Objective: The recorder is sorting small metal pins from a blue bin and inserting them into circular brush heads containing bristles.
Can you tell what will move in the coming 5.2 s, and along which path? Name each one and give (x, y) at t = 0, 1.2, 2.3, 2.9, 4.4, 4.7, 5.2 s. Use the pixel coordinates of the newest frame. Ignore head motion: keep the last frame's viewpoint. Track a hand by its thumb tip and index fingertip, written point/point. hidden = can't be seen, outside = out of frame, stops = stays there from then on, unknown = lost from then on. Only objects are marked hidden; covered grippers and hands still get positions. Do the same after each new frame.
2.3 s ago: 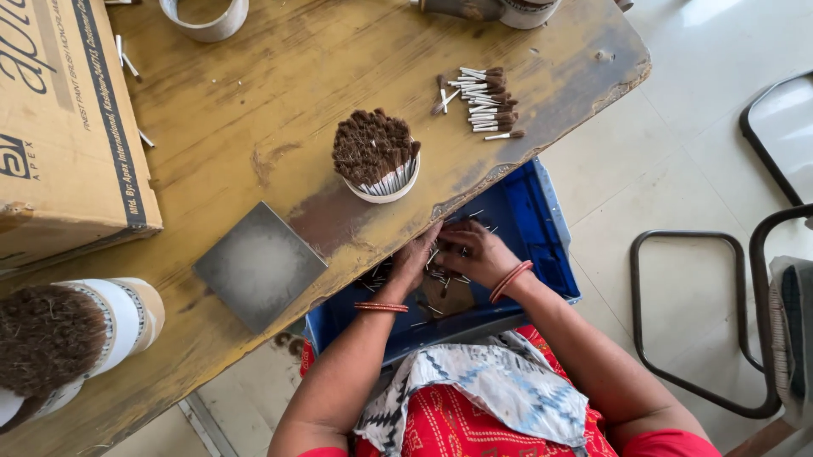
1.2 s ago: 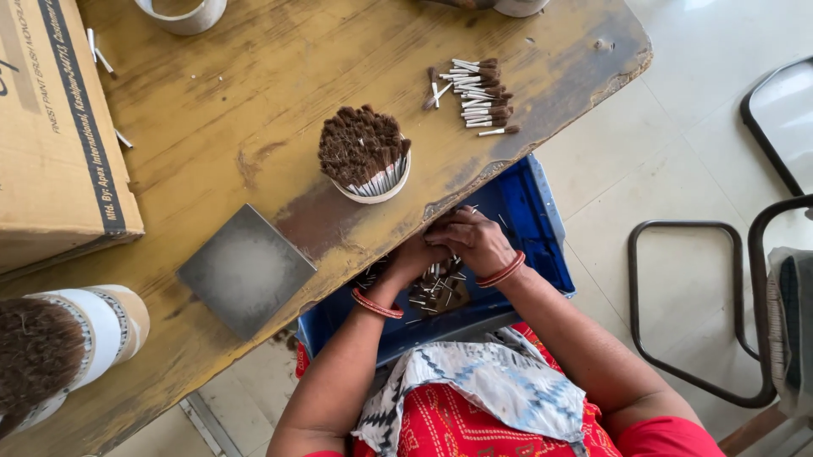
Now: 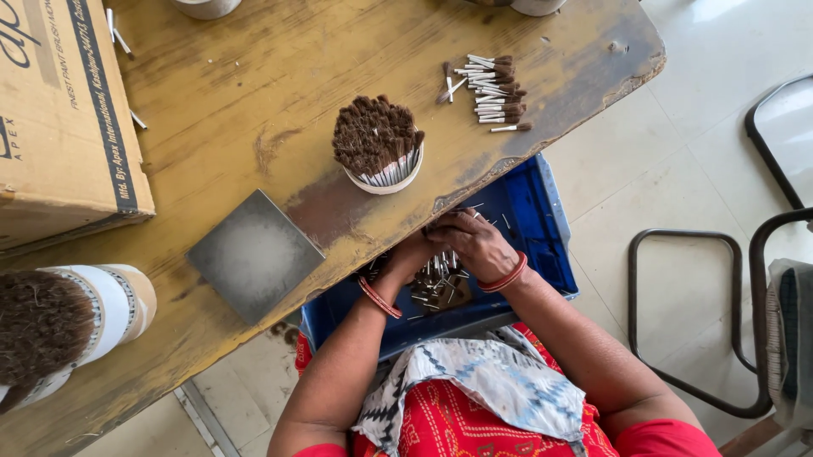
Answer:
left hand: (453, 243)/(446, 215) (446, 236)/(441, 214) (453, 233)/(452, 215) (414, 206)/(434, 204) (449, 240)/(450, 230) (441, 225)/(444, 214) (447, 228)/(447, 214)
right hand: (449, 246)/(432, 235) (442, 242)/(433, 218) (464, 232)/(445, 219) (441, 269)/(419, 259) (428, 271)/(432, 206) (437, 259)/(430, 233) (461, 233)/(454, 218)

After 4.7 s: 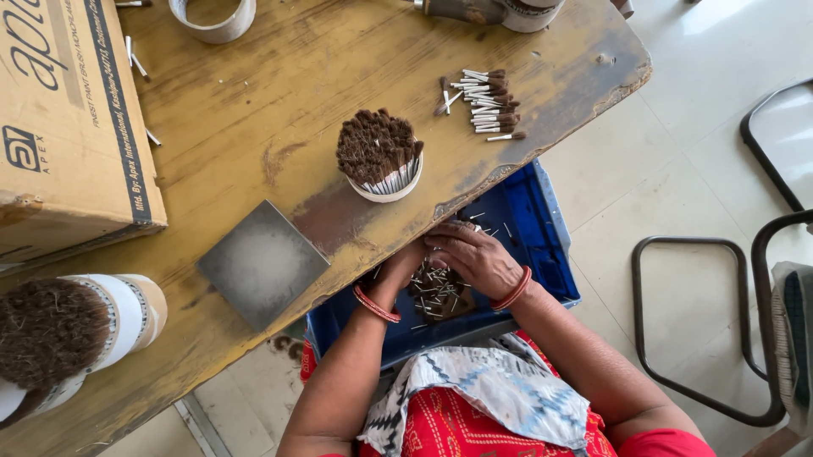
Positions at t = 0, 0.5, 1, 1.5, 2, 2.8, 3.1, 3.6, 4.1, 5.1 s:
left hand: (441, 232)/(444, 221) (446, 234)/(447, 221) (454, 260)/(457, 238) (450, 243)/(447, 221) (442, 222)/(452, 218) (453, 251)/(452, 227) (446, 239)/(446, 227) (444, 225)/(450, 217) (447, 233)/(446, 217) (457, 242)/(453, 224)
right hand: (436, 264)/(429, 239) (459, 238)/(452, 224) (433, 280)/(423, 231) (448, 243)/(442, 226) (453, 248)/(445, 237) (442, 244)/(436, 220) (444, 245)/(438, 220) (464, 237)/(458, 222) (456, 240)/(449, 229) (526, 209)/(523, 204)

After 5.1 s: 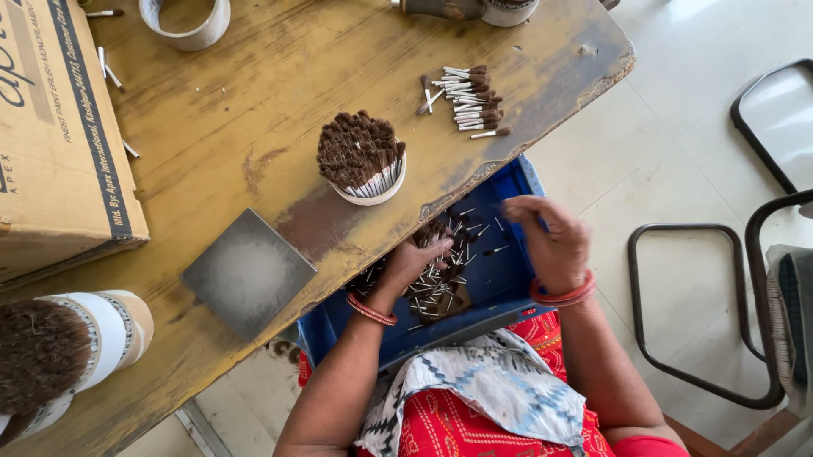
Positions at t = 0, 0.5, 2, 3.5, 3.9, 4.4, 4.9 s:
bunch of small brush tips with metal ferrules: (432, 236) (441, 232) (418, 266) (411, 292) (401, 280) stops
left hand: (449, 242)/(444, 224) (458, 246)/(442, 214) (438, 290)/(437, 244) (419, 271)/(422, 251) (416, 266)/(417, 251) (416, 273)/(420, 255) (431, 276)/(431, 261)
right hand: (515, 207)/(512, 202) (450, 242)/(447, 223) (429, 252)/(425, 248) (426, 290)/(414, 280) (421, 298)/(416, 275) (428, 299)/(415, 288) (415, 291)/(410, 283)

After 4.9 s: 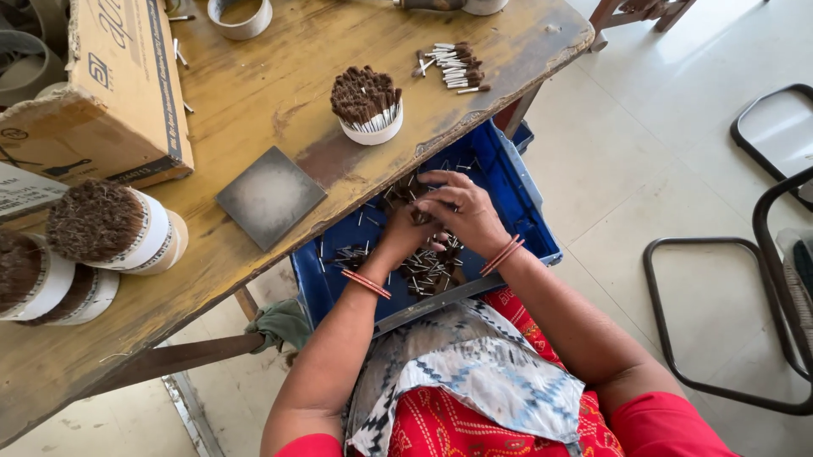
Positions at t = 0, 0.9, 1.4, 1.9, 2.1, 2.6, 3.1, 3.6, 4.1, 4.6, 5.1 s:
bunch of small brush tips with metal ferrules: (419, 212) (421, 215) (427, 205) (425, 204) (419, 204) (420, 207) (425, 208) (436, 227) (440, 230) (438, 229) (418, 211)
single brush tip with metal ferrule: hidden hidden hidden hidden hidden hidden (449, 213) (392, 111) (382, 97) (404, 72) (450, 194)
left hand: (442, 219)/(442, 210) (430, 204)/(432, 198) (451, 223)/(440, 203) (440, 204)/(444, 199) (443, 209)/(443, 202) (441, 214)/(444, 211) (439, 208)/(445, 203) (452, 228)/(452, 223) (457, 236)/(457, 231) (455, 232)/(456, 229) (433, 206)/(439, 204)
right hand: (424, 205)/(420, 198) (439, 208)/(436, 196) (433, 210)/(432, 192) (450, 209)/(451, 198) (441, 214)/(441, 199) (449, 224)/(435, 209) (455, 205)/(456, 191) (387, 106)/(381, 99) (352, 98)/(366, 89) (380, 51)/(384, 45) (456, 197)/(461, 192)

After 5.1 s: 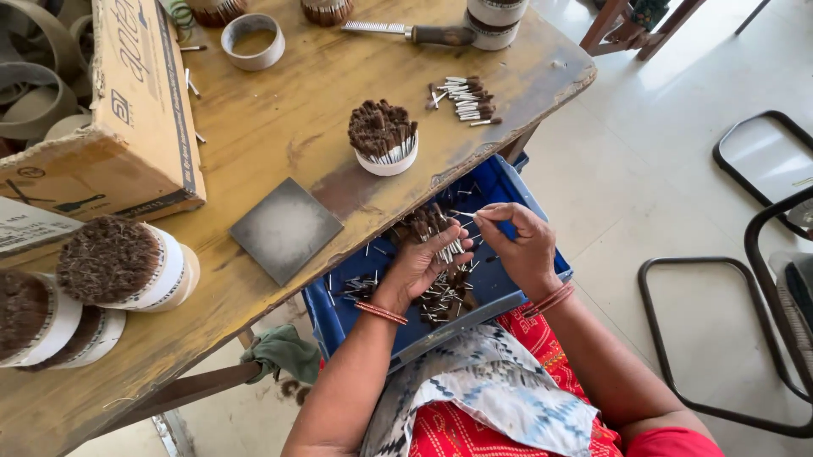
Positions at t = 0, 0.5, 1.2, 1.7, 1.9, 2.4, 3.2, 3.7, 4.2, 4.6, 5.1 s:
bunch of small brush tips with metal ferrules: (436, 234) (439, 267) (451, 250) (436, 236) (433, 240) (432, 233) (425, 234) (434, 233) (425, 230) (437, 235) (429, 232)
single brush tip with metal ferrule: (462, 213) (224, 112) stops
left hand: (452, 228)/(457, 225) (464, 250)/(463, 231) (466, 257)/(469, 250) (461, 255)/(459, 235) (459, 259)/(461, 245) (450, 249)/(447, 237) (447, 239)/(449, 230) (446, 240)/(444, 229) (433, 226)/(437, 219) (461, 242)/(461, 230) (453, 238)/(452, 227)
right hand: (479, 221)/(484, 216) (370, 215)/(366, 178) (443, 316)/(468, 307) (434, 284)/(419, 222) (439, 283)/(420, 228) (450, 251)/(440, 241) (453, 253)/(437, 237) (446, 238)/(440, 216) (445, 245)/(444, 233) (468, 213)/(458, 217) (451, 226)/(449, 217)

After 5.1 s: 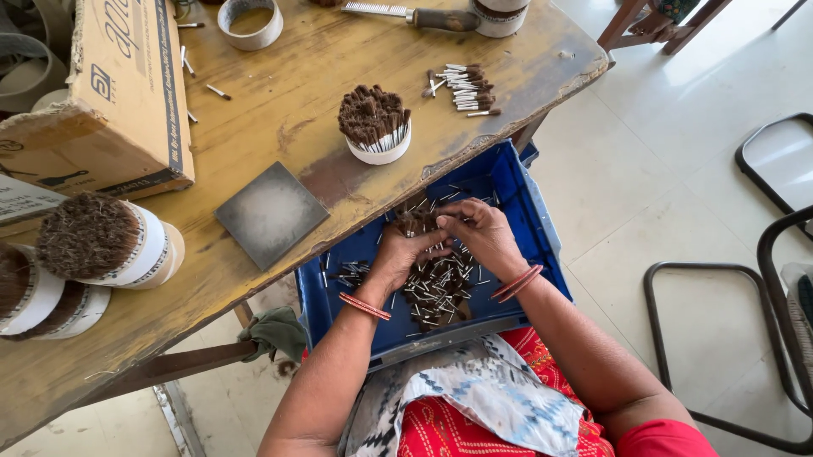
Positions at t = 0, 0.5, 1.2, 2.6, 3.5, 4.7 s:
left hand: (443, 233)/(443, 221) (437, 229)/(437, 221) (444, 249)/(447, 227) (432, 229)/(436, 223) (437, 227)/(440, 218) (406, 207)/(415, 207)
right hand: (441, 221)/(440, 212) (447, 222)/(446, 215) (424, 270)/(408, 216) (436, 239)/(432, 228) (457, 206)/(451, 207) (448, 215)/(445, 210)

